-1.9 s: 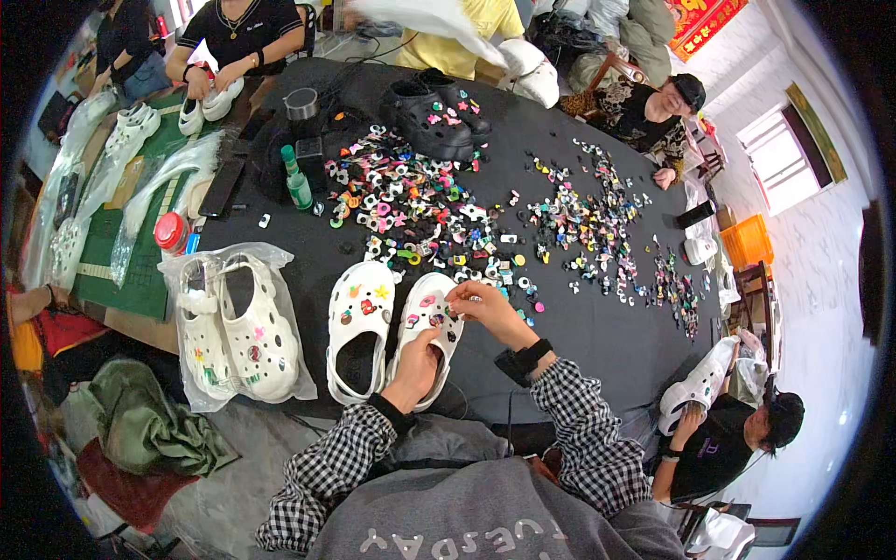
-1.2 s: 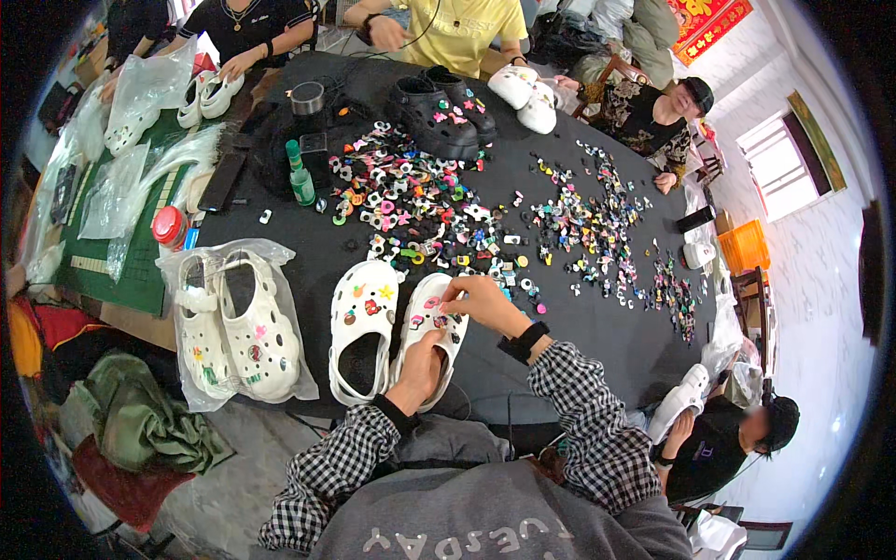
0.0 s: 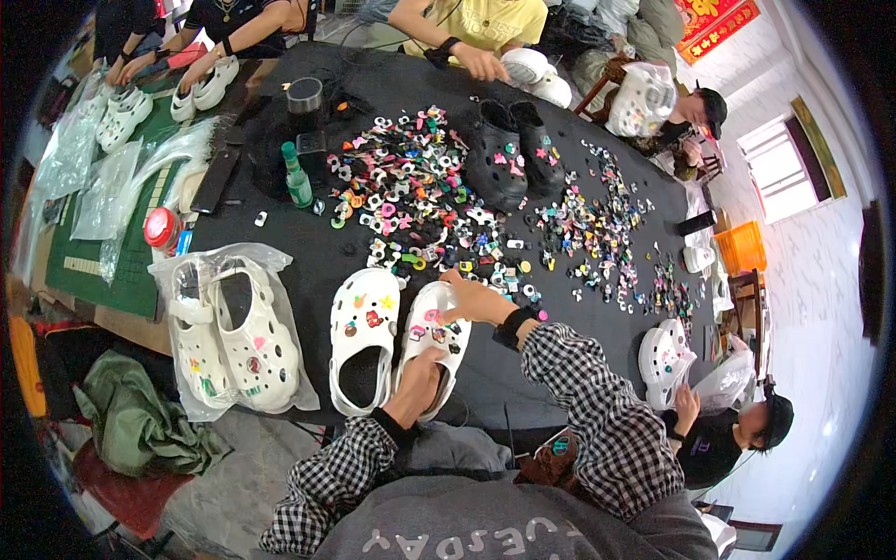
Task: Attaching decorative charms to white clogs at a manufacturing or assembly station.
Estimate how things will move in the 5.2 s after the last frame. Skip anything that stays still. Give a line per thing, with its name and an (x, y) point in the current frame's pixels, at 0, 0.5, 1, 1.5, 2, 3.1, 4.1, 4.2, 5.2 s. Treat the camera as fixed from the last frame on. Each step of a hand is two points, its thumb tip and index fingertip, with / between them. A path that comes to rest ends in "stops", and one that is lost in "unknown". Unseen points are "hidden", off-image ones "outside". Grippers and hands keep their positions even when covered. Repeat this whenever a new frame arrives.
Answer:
left hand: (441, 362)/(445, 353) (441, 351)/(448, 362) (443, 351)/(443, 363) (447, 345)/(451, 335) (445, 347)/(452, 341) (446, 358)/(453, 368) (355, 337)/(367, 329) (358, 330)/(366, 322) (346, 335)/(350, 321)
right hand: (442, 324)/(447, 281) (445, 324)/(450, 281) (443, 321)/(446, 275) (457, 308)/(460, 285) (450, 315)/(455, 307) (446, 320)/(448, 285) (487, 334)/(472, 316) (498, 330)/(487, 316) (500, 334)/(491, 327)

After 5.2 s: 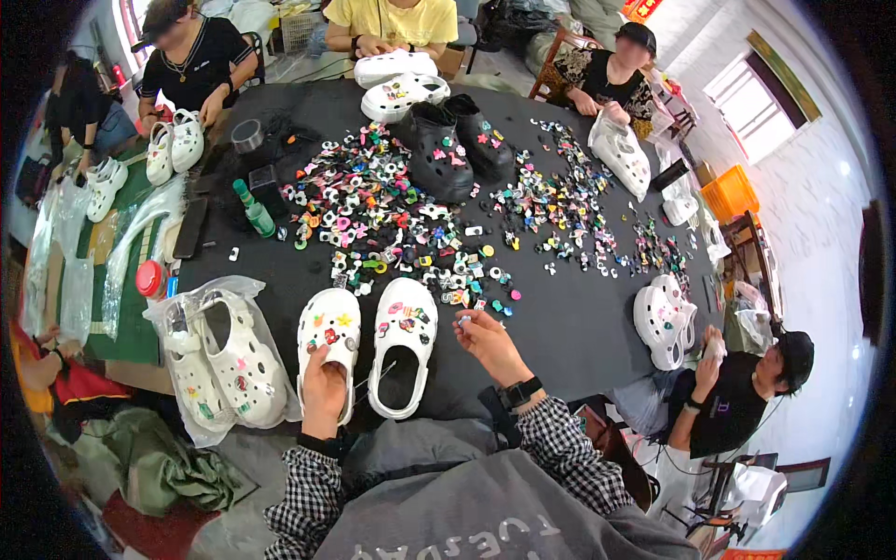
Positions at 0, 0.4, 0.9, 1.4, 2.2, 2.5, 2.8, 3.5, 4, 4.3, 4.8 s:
small light blue charm: (463, 322) (481, 314) (394, 335) (367, 309) (348, 320) (349, 321) (341, 325) (342, 321) (345, 321) hidden hidden
left hand: (321, 347)/(324, 334) (329, 353)/(333, 342) (357, 363)/(360, 356) (355, 364)/(353, 359) (362, 359)/(359, 342) (364, 357)/(361, 341) (365, 369)/(365, 356) (357, 360)/(358, 347) (353, 358)/(353, 344) (361, 368)/(358, 355) (352, 356)/(352, 343)
right hand: (469, 320)/(459, 315) (487, 314)/(478, 310) (395, 338)/(389, 330) (366, 317)/(367, 306) (351, 320)/(354, 311) (352, 323)/(353, 313) (347, 327)/(345, 319) (350, 323)/(350, 314) (350, 318)/(352, 308) (383, 265)/(379, 261) (384, 248)/(387, 248)

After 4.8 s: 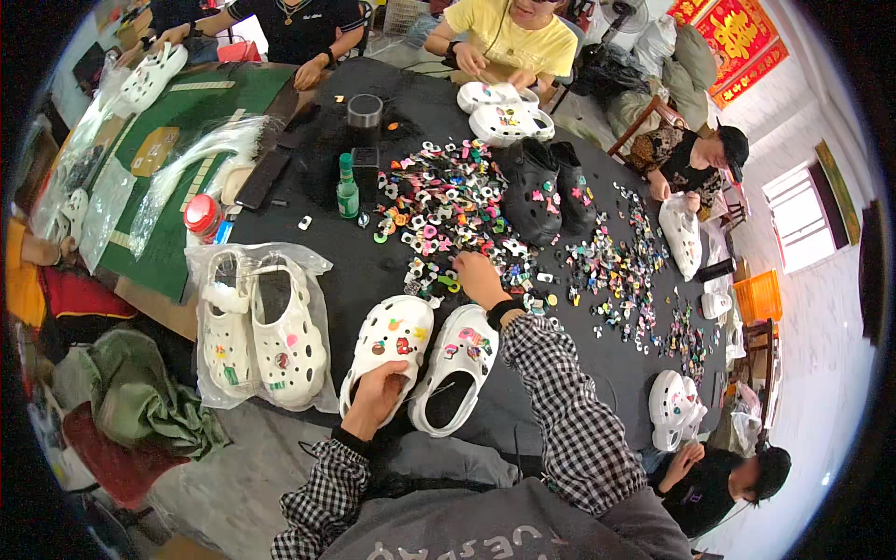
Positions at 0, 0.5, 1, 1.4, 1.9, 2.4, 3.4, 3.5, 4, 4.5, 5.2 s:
round yellow-green charm: hidden hidden hidden hidden hidden hidden hidden hidden (457, 259) (412, 316) (410, 324)
right hand: (456, 267)/(458, 267) (453, 278)/(455, 275) (448, 271)/(449, 263) (439, 266)/(433, 259) (454, 261)/(456, 261) (472, 251)/(473, 251) (459, 260)/(459, 246) (461, 259)/(460, 244) (464, 258)/(463, 261) (415, 320)/(412, 318) (413, 333)/(414, 324)

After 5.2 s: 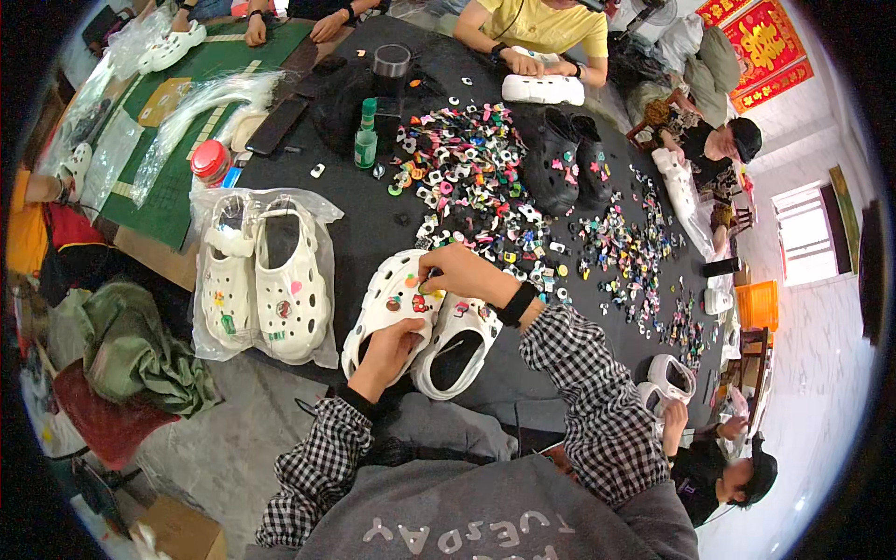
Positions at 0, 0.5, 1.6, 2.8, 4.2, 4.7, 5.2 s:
white clog with star and red charms: (393, 312) (392, 314) (401, 321) (363, 299) (422, 357) (239, 101) (208, 89)
white clog with pink cartoon charms: (458, 340) (458, 340) (458, 340) (459, 320) (492, 290) (224, 58) (210, 48)
left hand: (416, 322)/(421, 315) (418, 326)/(422, 319) (416, 323)/(421, 318) (389, 297)/(408, 291) (303, 370)/(308, 357) (274, 387)/(280, 376) (271, 375)/(259, 358)
right hand: (425, 289)/(427, 280) (425, 291)/(431, 264) (425, 291)/(429, 253) (422, 388)/(413, 358) outside/(226, 19) (197, 33)/(197, 27) (272, 248)/(270, 212)

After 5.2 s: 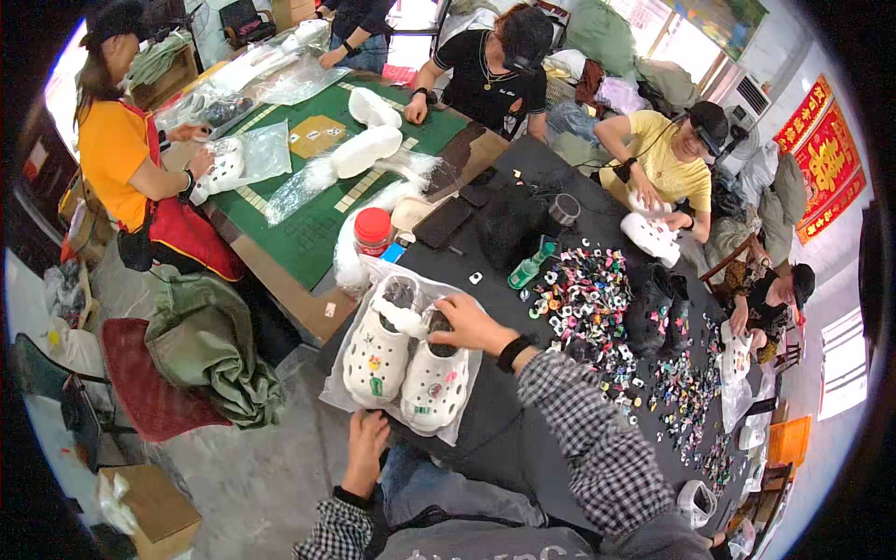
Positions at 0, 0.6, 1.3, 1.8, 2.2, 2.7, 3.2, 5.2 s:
white clog with green and yellow charms: (381, 343) (455, 326) (467, 344) (467, 344) (467, 344) (467, 344) (467, 344) (533, 390)
white clog with pink heart charm: (438, 372) (429, 383) (432, 389) (432, 389) (432, 389) (432, 389) (432, 389) (505, 452)
clear plastic bag: (406, 354) (447, 355) (435, 354) (442, 362) (431, 364) (430, 364) (443, 369) (505, 412)
left hand: (384, 433)/(377, 416) (381, 330)/(393, 317) (453, 441)/(454, 440) (463, 452)/(466, 453) (440, 460)/(442, 465) (424, 460)/(423, 464) (443, 449)/(427, 452) (406, 374)/(410, 370)
right hand: (432, 335)/(436, 304) (472, 407)/(476, 380) (468, 422)/(464, 427) (470, 440)/(467, 441) (487, 405)/(486, 410) (525, 343)/(520, 353) (494, 412)/(495, 418) (536, 433)/(527, 417)

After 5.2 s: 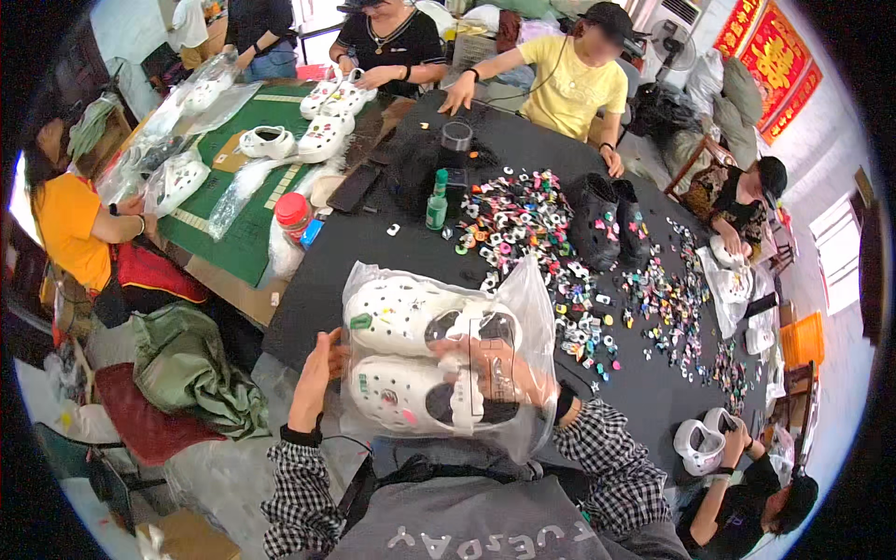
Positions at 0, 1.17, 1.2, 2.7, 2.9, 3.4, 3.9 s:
white clog with green and yellow charms: (427, 316) (555, 353) (556, 356) (461, 363) (462, 363) (457, 363) (454, 366)
white clog with pink heart charm: (427, 395) (535, 416) (536, 418) (378, 350) (379, 338) stops
clear plastic bag: (448, 357) (349, 340) (344, 331) (293, 139) stops
left hand: (327, 336)/(340, 335) (249, 308)/(251, 299) (250, 296)/(252, 285) (367, 358)/(359, 325) (363, 346)/(359, 320) (430, 405)/(436, 389) (439, 400)/(447, 384)
right hand: (460, 368)/(440, 351) (582, 391)/(585, 376) (582, 394)/(586, 378) (424, 440)/(413, 401) (427, 447)/(415, 412) (454, 423)/(451, 414) (460, 391)/(488, 352)

